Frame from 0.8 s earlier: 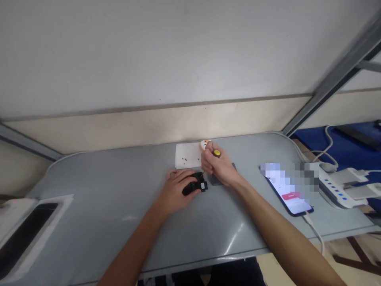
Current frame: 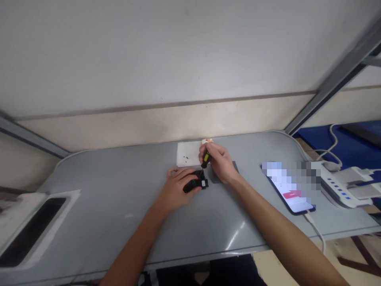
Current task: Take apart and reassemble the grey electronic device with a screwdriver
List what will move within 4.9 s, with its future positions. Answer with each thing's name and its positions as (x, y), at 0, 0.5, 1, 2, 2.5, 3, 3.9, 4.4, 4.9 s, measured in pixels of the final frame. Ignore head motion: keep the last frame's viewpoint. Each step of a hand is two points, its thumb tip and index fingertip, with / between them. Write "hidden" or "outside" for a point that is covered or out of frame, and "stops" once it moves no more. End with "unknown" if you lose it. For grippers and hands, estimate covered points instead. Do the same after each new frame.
black and yellow screwdriver: (205, 162) (206, 160) (208, 158) (208, 159) (202, 162) (210, 154) (202, 153) (201, 154) (199, 158)
left hand: (199, 186)/(199, 181) (200, 187)/(200, 181) (200, 186)/(200, 181) (199, 187)/(199, 182) (200, 188)/(199, 183) (199, 187)/(199, 182) (185, 172)/(184, 170) (184, 171)/(185, 172) (174, 172)/(182, 174)
right hand: (208, 144)/(202, 153) (212, 139)/(203, 149) (213, 138)/(203, 149) (212, 141)/(204, 148) (207, 145)/(205, 150) (212, 140)/(211, 144) (212, 139)/(209, 145) (209, 141)/(207, 147) (203, 148)/(202, 149)

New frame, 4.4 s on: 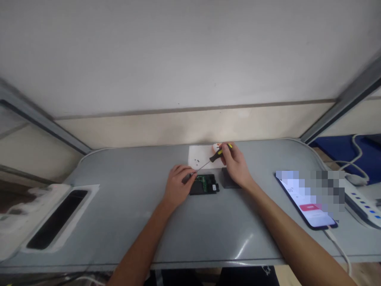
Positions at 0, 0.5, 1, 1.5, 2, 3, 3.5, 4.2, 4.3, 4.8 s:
black and yellow screwdriver: (214, 157) (212, 161) (209, 163) (199, 165) (200, 164) (207, 164) stops
left hand: (195, 173)/(197, 174) (186, 173)/(193, 175) (190, 176)/(196, 178) stops
right hand: (223, 144)/(220, 150) (217, 151)/(215, 152) (211, 155)/(211, 156) (196, 159)/(198, 160) (196, 158)/(198, 159) (205, 148)/(210, 154) (208, 147)/(209, 155) (212, 143)/(204, 148) (209, 146)/(209, 153) (207, 147)/(207, 155)

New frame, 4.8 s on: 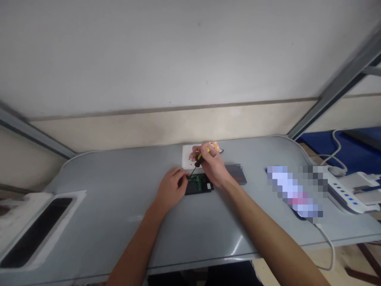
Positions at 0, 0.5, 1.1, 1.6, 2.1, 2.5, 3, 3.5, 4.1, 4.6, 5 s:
black and yellow screwdriver: (198, 163) (199, 162) (200, 161) (234, 175) (225, 188) (223, 170) (213, 158) (214, 157) (212, 165) (214, 157) (213, 158)
grey device body with circuit board: (199, 184) (198, 184) (198, 183) (196, 183) (201, 186) (207, 190) (205, 186) (200, 180) stops
grey device cover with red lettering: (234, 174) (234, 174) (234, 174) (227, 176) (215, 187) (208, 186) (204, 181) (200, 172) stops
left hand: (184, 176)/(191, 176) (184, 176)/(191, 176) (184, 176)/(191, 176) (189, 193)/(191, 171) (197, 198)/(197, 172) (199, 203)/(199, 175) (195, 185)/(197, 181) (183, 172)/(190, 180) (187, 183)/(190, 179) (187, 181)/(190, 182) (188, 182)/(193, 181)
right hand: (201, 146)/(201, 154) (199, 148)/(203, 151) (201, 146)/(197, 146) (233, 187)/(222, 168) (222, 196)/(210, 180) (210, 171)/(206, 166) (222, 147)/(215, 156) (228, 144)/(217, 154) (223, 148)/(215, 160) (226, 145)/(218, 155) (222, 147)/(215, 156)

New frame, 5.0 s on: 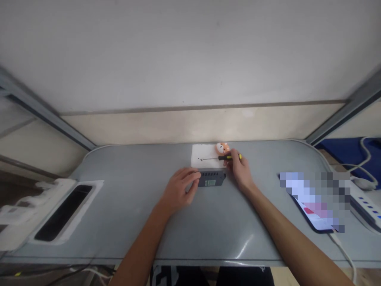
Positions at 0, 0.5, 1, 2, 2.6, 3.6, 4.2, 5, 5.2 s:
black and yellow screwdriver: (222, 158) (227, 157) (236, 162) (238, 163) (237, 162) (220, 158) (231, 152) (235, 157) (230, 161)
grey device cover with red lettering: (211, 172) (206, 169) hidden hidden hidden (205, 169) (209, 174) (214, 181) (214, 181)
left hand: (197, 180)/(201, 180) (192, 177)/(196, 176) (207, 177)/(212, 171) (211, 177)/(215, 176) (213, 176)/(216, 176) (195, 178)/(197, 170) (206, 175)/(205, 175) (204, 173)/(205, 181) (201, 169)/(207, 176)
right hand: (232, 148)/(225, 156) (240, 146)/(230, 155) (247, 148)/(243, 157) (247, 149)/(245, 157) (247, 148)/(243, 157) (228, 149)/(222, 157) (245, 143)/(234, 151) (250, 142)/(241, 153) (242, 145)/(234, 156)

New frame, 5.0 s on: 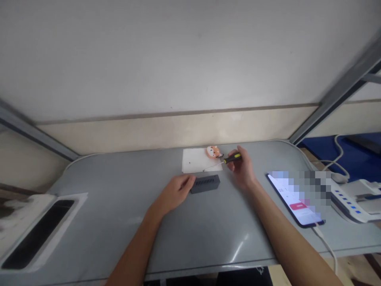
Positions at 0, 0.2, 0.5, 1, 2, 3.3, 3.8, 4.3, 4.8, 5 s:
black and yellow screwdriver: (225, 160) (220, 165) (216, 167) (216, 167) (218, 159) (231, 163) (233, 158) (239, 162) (230, 191) (221, 194)
left hand: (195, 179)/(197, 186) (192, 175)/(199, 181) (187, 171)/(195, 176) (192, 177)/(195, 180) (191, 180)/(194, 175) (203, 183)/(207, 177) (198, 184)/(205, 175) (190, 183)/(192, 177) (189, 179)/(193, 177) (183, 189)/(186, 190)
right hand: (238, 145)/(230, 156) (230, 149)/(224, 160) (225, 151)/(219, 162) (225, 152)/(219, 163) (229, 149)/(220, 157) (241, 150)/(236, 160) (244, 149)/(240, 157) (251, 147)/(242, 158) (227, 178)/(232, 196) (220, 180)/(221, 196)

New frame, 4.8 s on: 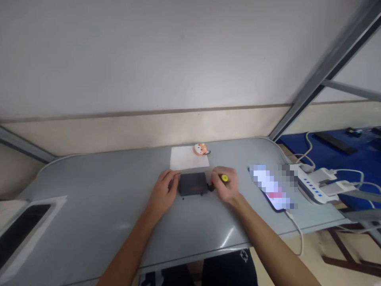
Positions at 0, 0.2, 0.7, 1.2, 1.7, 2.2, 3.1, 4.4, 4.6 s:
black and yellow screwdriver: (214, 185) (206, 188) (202, 186) (212, 170) (216, 166) (210, 171) (205, 175) stops
grey device body with circuit board: (193, 185) (193, 186) (193, 186) (193, 186) (193, 186) (179, 196) stops
grey device cover with red lettering: (193, 183) (193, 184) (193, 184) (193, 184) (193, 184) (179, 193) stops
left hand: (177, 177)/(181, 175) (171, 186)/(174, 187) (182, 200)/(182, 195) (179, 172)/(179, 175) (181, 173)/(181, 170) (172, 180)/(181, 177) (182, 179)/(185, 179) stops
right hand: (211, 173)/(216, 189) (205, 175)/(206, 190) (206, 170)/(203, 184) (222, 157)/(215, 167) (226, 155)/(218, 163) (218, 158)/(213, 169) (210, 162)/(208, 174) stops

